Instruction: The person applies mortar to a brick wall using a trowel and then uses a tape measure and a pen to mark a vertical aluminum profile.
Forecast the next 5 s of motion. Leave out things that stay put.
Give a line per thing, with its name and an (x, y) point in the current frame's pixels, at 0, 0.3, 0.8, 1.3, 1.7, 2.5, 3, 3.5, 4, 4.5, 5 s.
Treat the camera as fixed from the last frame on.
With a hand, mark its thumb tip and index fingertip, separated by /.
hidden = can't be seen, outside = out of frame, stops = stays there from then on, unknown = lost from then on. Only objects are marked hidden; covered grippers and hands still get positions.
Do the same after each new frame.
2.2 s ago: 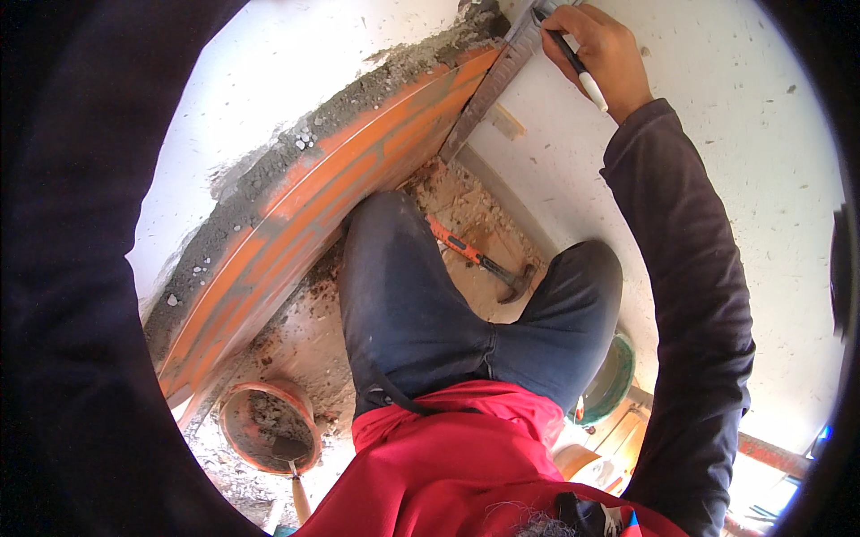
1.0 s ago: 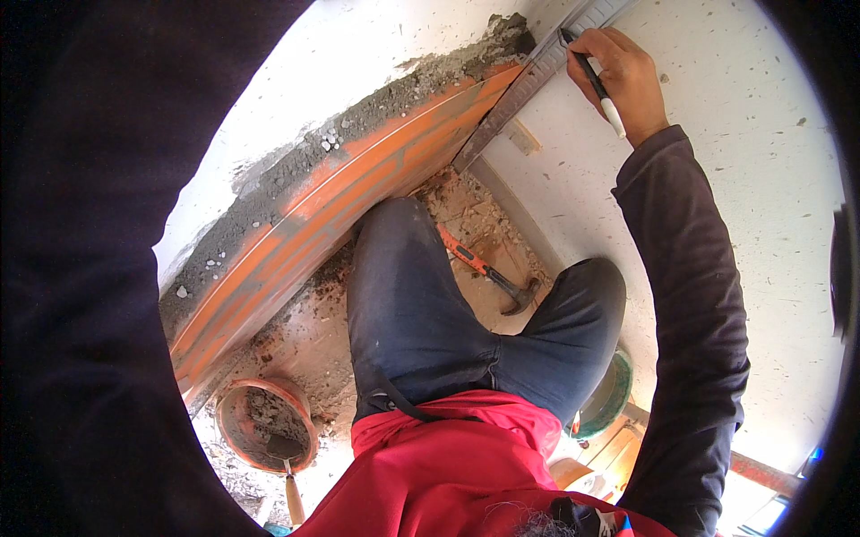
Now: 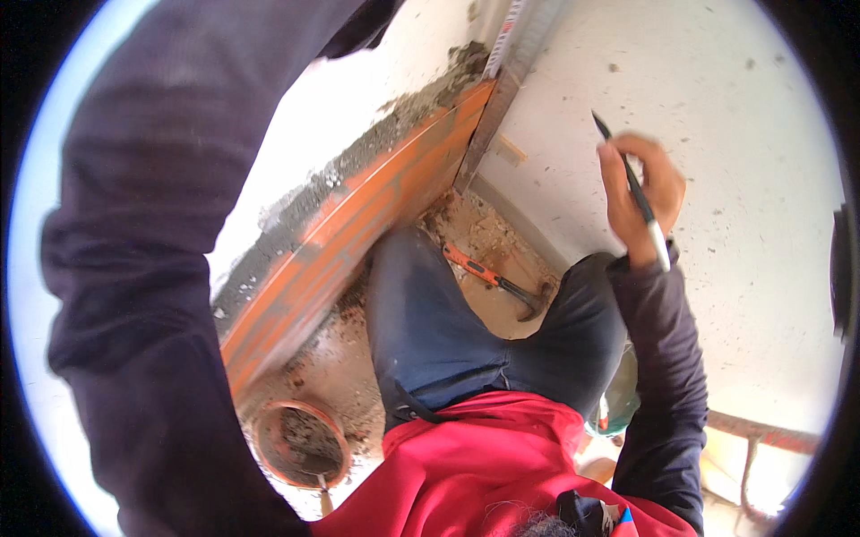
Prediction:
black marker pen: (633, 183) (663, 248) (703, 295) (704, 305) (712, 327) (738, 264) (698, 257) (551, 351) (554, 256) (518, 290) (484, 351)
white pen cap: (660, 246) (665, 305) (700, 349) (714, 349) (716, 386) (771, 315) (736, 291) (560, 392) (585, 241) (503, 260) (465, 337)
tape measure: (507, 32) (611, 27) (352, 221) (438, 290) (392, 304) (510, 419) (493, 417) (468, 382) hidden hidden hidden
right hand: (608, 146)/(615, 146) (646, 223)/(645, 212) (703, 282)/(694, 254) (700, 286)/(692, 277) (709, 322)/(701, 310) (724, 263)/(714, 252) (674, 250)/(665, 251) (522, 350)/(533, 348) (532, 256)/(531, 266) (506, 311)/(523, 315) (484, 371)/(506, 363)

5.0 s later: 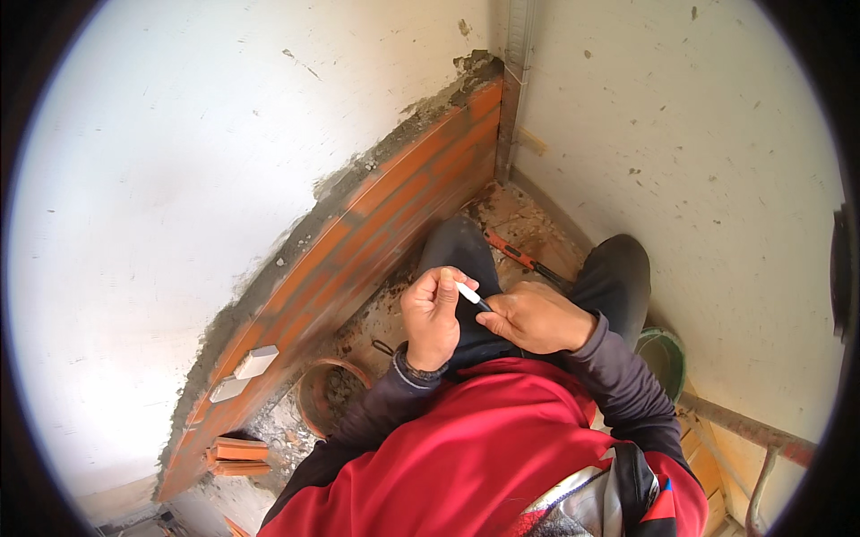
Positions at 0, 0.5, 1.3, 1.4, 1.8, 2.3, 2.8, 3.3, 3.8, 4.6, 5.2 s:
black marker pen: (485, 306) (604, 283) (557, 297) (577, 296) hidden hidden hidden hidden hidden hidden hidden
white pen cap: (466, 291) (448, 231) (506, 252) (530, 252) hidden hidden hidden hidden hidden hidden hidden
left hand: (449, 274)/(467, 280) (415, 221)/(437, 219) (483, 235)/(508, 239) (508, 235)/(533, 237) (507, 231)/(518, 226) (490, 238)/(497, 233) (490, 44)/(495, 47) (504, 30)/(510, 42) (499, 36)/(496, 42) (507, 69)/(509, 74) (461, 114)/(457, 111)
right hand: (481, 322)/(507, 321) (577, 278)/(579, 269) (521, 287)/(531, 276) (538, 281)/(547, 269) unknown

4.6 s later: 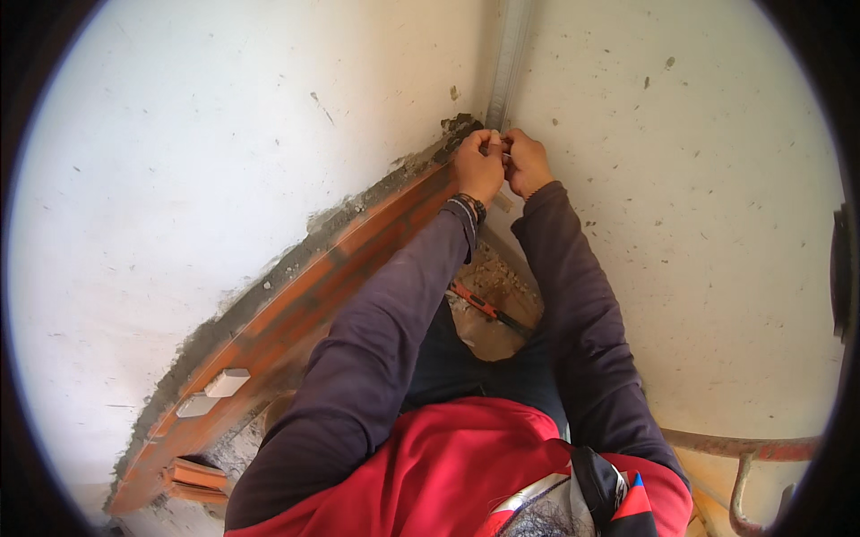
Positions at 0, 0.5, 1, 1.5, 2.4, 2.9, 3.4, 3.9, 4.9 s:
white string line: hidden (323, 261) (322, 253) (323, 249) (322, 242) (325, 244) (323, 245) (320, 251) (320, 243)
bent wire hook: hidden (520, 131) (518, 127) (515, 134) (518, 133) (524, 135) (521, 130) (519, 115) (526, 114)
left hand: (492, 134)/(493, 139) (448, 171)/(445, 168) (447, 158)/(445, 157) (452, 151)/(449, 151) (454, 138)/(453, 139) (457, 142)/(457, 142) (456, 144)/(457, 143) (458, 151)/(458, 145) (453, 139)/(455, 138)
right hand: (504, 131)/(499, 137) (526, 139)/(520, 139) (522, 133)/(516, 133) (520, 128)/(514, 128) (521, 127)/(519, 126) (522, 119)/(521, 120) (522, 116)/(519, 117) (523, 118)/(517, 118) (530, 115)/(523, 113)

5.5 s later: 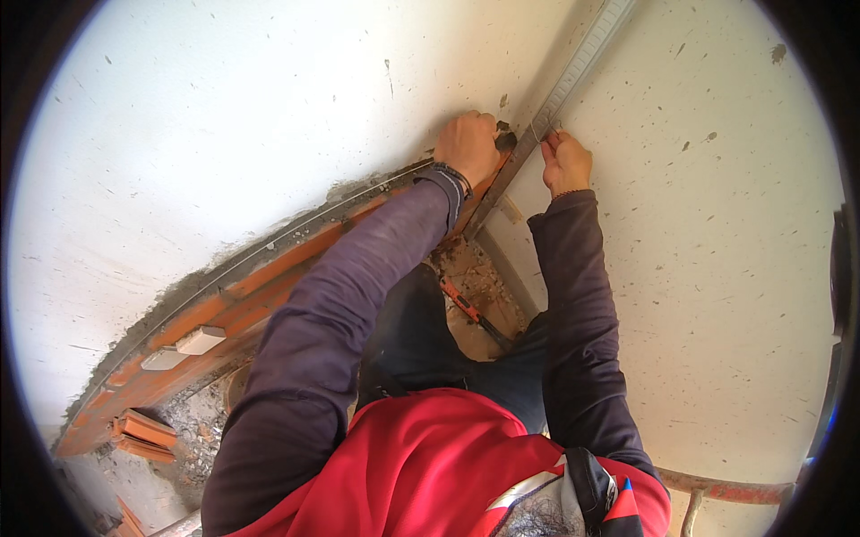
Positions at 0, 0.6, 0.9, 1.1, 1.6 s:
bent wire hook: (554, 128) (560, 128) (561, 138) stops
right hand: (559, 128)/(554, 126) (566, 133)/(556, 135) (567, 146)/(557, 149) (568, 151)/(559, 153) (568, 154)/(560, 158)

